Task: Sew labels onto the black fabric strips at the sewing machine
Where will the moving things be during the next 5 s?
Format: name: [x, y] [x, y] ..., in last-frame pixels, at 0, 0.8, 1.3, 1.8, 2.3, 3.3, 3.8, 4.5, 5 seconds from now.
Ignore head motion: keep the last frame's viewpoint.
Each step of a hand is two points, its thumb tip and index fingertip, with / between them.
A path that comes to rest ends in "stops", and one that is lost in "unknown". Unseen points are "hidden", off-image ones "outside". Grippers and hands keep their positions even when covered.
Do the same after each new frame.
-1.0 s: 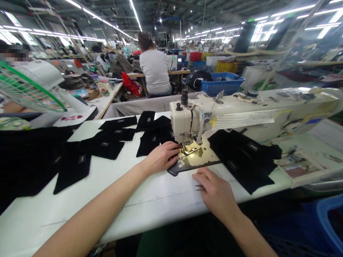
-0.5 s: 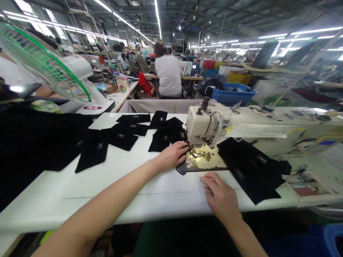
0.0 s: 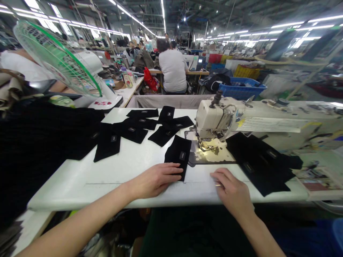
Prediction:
black fabric piece with label: [178, 156] [170, 161] [165, 126] [171, 129] [164, 110] [143, 117] [129, 124] [162, 146] [163, 147]
black fabric piece with label: [162, 134] [162, 134] [162, 134] [162, 134] [162, 134] [162, 134] [162, 146] hidden hidden
small thread snips: [219, 186] hidden hidden hidden hidden [169, 96] hidden hidden hidden
left hand: [171, 182]/[185, 181] [159, 182]/[171, 179] [159, 121]/[164, 123] [160, 133]/[166, 132] [158, 122]/[161, 122] [136, 125]/[141, 122] [124, 130]/[129, 125] [154, 150]/[152, 145] [154, 159]/[151, 152]
right hand: [222, 180]/[211, 176] [177, 145]/[178, 143] unknown

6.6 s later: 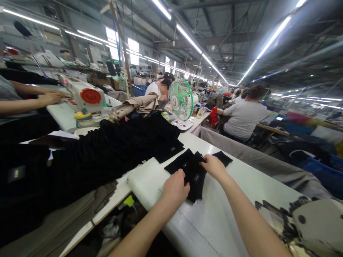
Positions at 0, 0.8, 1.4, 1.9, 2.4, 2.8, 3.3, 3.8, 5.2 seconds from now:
black fabric piece with label: [195, 177] [185, 171] [170, 148] [177, 154] [172, 155] [172, 155] hidden hidden hidden
black fabric piece with label: [222, 158] [222, 158] [222, 158] [222, 158] [210, 169] [186, 192] [176, 159] [177, 157] [197, 206]
small thread snips: hidden hidden hidden hidden [211, 158] [206, 163] hidden hidden hidden
left hand: [185, 183]/[184, 180] [182, 178]/[178, 167] [165, 145]/[165, 145] [169, 154]/[168, 150] [185, 171]/[184, 155] [189, 180]/[196, 175] [173, 157]/[170, 150] [178, 159]/[173, 154] [178, 176]/[189, 173]
right hand: [200, 162]/[203, 162] [192, 159]/[193, 159] [177, 138]/[179, 139] [192, 143]/[195, 144] [204, 159]/[206, 165] [190, 174]/[193, 159] [184, 149]/[186, 149] [184, 147]/[186, 147] [202, 208]/[204, 201]

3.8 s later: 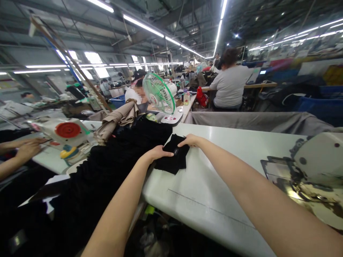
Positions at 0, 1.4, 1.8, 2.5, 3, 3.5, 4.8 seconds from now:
black fabric piece with label: [174, 153] [201, 205] [185, 192] [169, 232] outside hidden outside
small thread snips: hidden hidden [206, 181] [191, 186] [177, 190] hidden hidden
left hand: [175, 155]/[170, 152] [178, 172]/[188, 164] [174, 175]/[182, 173] [169, 200]/[165, 185] [133, 247]/[128, 218] outside/[141, 253] outside
right hand: [178, 141]/[180, 140] [205, 195]/[205, 188] [201, 185]/[202, 185] unknown

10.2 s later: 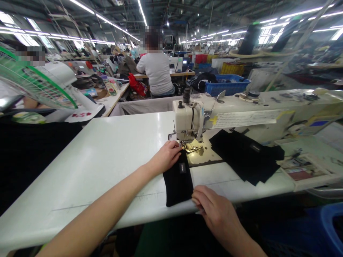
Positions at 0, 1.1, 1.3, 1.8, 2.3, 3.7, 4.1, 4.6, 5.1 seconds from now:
black fabric piece with label: [178, 178] [177, 160] [176, 155] [174, 146] [171, 137] [167, 132] [136, 137] [125, 147] [125, 147]
black fabric piece with label: [249, 153] [249, 153] [249, 153] [249, 153] [249, 153] [246, 148] [251, 168] [186, 174] [179, 185]
small thread snips: [199, 211] [195, 190] [195, 187] hidden hidden hidden hidden [216, 183] [206, 207]
left hand: [180, 153]/[184, 150] [185, 197]/[193, 189] [187, 189]/[192, 182] [183, 174]/[189, 170] [181, 161]/[186, 158] [179, 152]/[183, 146] [151, 156]/[149, 153] [181, 148]/[179, 150] [176, 153]/[174, 155]
right hand: [205, 200]/[193, 203] [202, 192]/[191, 187] [199, 185]/[189, 179] [195, 170]/[187, 167] [226, 153]/[227, 147] [225, 148]/[224, 147] [261, 150]/[257, 150] [197, 181]/[194, 178] [195, 197]/[193, 189]

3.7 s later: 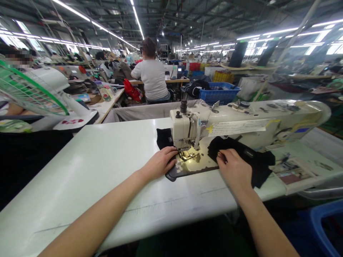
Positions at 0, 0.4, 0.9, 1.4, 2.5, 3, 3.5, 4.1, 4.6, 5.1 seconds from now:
black fabric piece with label: [165, 139] [133, 146] [120, 156] stops
black fabric piece with label: [241, 154] [248, 175] [185, 185] [177, 195] [177, 189] [178, 188] [178, 186] [179, 186] [178, 181] [176, 163]
small thread snips: hidden hidden [214, 192] [206, 218] hidden [199, 225] [197, 224] [196, 222] [195, 209] [191, 196]
left hand: [176, 160]/[180, 154] [148, 166]/[146, 162] [179, 157]/[177, 158] [174, 162]/[171, 163] [179, 161]/[181, 160] [178, 161]/[182, 159] [177, 160]/[182, 157] [177, 166]/[183, 161] [176, 162]/[182, 158] [186, 199]/[191, 193]
right hand: [221, 155]/[220, 154] [255, 157]/[252, 157] [196, 190]/[193, 187] [194, 208]/[191, 198] [199, 214]/[191, 213] [201, 216]/[191, 213] [202, 216]/[191, 213] [203, 219]/[190, 208] [201, 210]/[189, 202] [197, 194]/[188, 190]

